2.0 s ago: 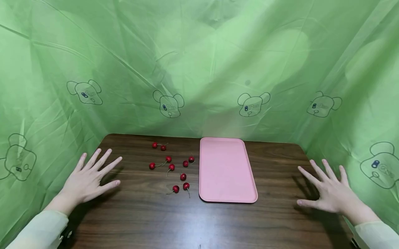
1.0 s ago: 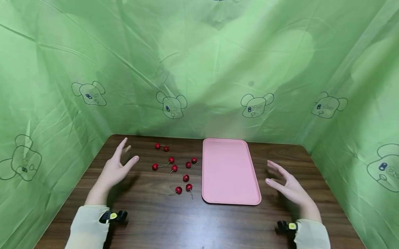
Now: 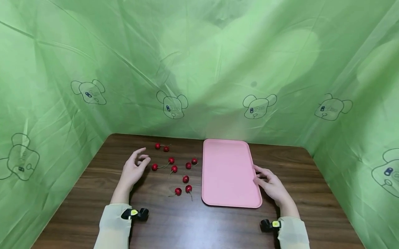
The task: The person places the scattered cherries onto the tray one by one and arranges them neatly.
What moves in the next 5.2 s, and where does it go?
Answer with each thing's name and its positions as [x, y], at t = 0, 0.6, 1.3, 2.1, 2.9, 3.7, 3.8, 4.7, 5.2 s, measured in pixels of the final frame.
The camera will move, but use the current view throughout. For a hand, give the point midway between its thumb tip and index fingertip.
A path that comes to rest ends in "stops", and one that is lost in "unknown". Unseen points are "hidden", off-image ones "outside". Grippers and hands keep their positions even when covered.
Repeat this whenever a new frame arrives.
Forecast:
red cherry: [155, 167] [155, 167] [155, 167] [157, 168] [157, 168] [156, 167] [156, 167] [155, 164] [158, 158]
left hand: [145, 154] [151, 162] [153, 168] [155, 170] [156, 169] [155, 169] [155, 169] [153, 166] [157, 160]

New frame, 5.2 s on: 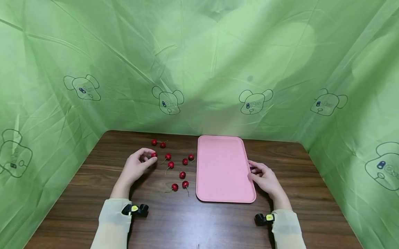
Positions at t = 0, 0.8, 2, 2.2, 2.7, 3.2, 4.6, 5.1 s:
red cherry: [154, 155] [175, 142] [226, 141] [231, 141] [239, 147] [240, 152] stops
left hand: [154, 157] [175, 144] [226, 142] [232, 143] [240, 149] [240, 154] [232, 146] [201, 140]

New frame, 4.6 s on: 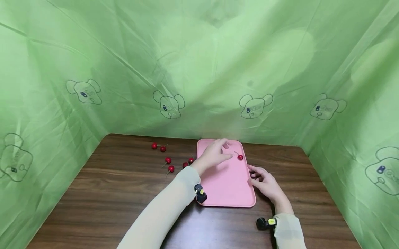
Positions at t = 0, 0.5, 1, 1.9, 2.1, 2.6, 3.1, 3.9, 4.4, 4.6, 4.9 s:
left hand: [232, 150] [202, 144] [174, 140] [149, 143] [150, 143] [154, 145] [153, 148] [154, 150] stops

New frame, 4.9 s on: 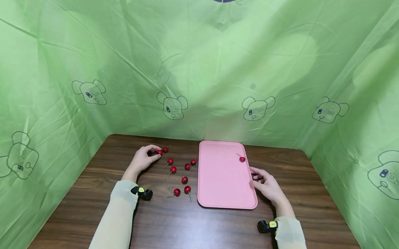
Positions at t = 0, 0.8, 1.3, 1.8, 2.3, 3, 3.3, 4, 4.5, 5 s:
red cherry: [160, 153] [159, 151] [158, 150] [157, 147] [169, 141] [199, 140] [209, 141] [225, 148] [231, 154] [233, 156]
left hand: [158, 153] [158, 152] [157, 152] [156, 148] [168, 143] [199, 141] [210, 143] [226, 149] [231, 155] [234, 158]

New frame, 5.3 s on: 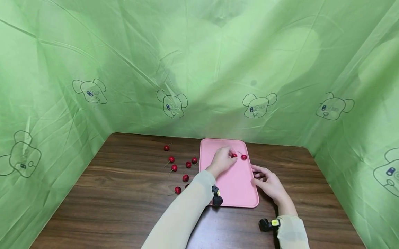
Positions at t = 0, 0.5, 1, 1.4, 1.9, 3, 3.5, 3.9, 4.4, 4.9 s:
left hand: [235, 157] [235, 157] [235, 158] [235, 156] [232, 148] [211, 138] [186, 136] [167, 138] [163, 142] [164, 145]

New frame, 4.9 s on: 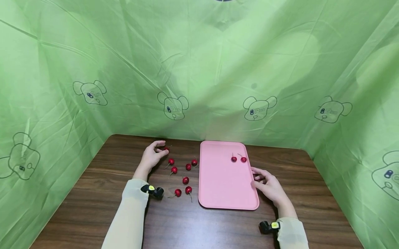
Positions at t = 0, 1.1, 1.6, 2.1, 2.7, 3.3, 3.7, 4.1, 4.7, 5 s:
red cherry: [166, 149] [166, 150] [166, 150] [166, 150] [166, 150] [168, 151] [166, 150] [168, 147] [174, 144] [181, 143]
left hand: [164, 147] [165, 150] [165, 150] [165, 151] [165, 151] [167, 152] [166, 151] [168, 149] [175, 146] [181, 144]

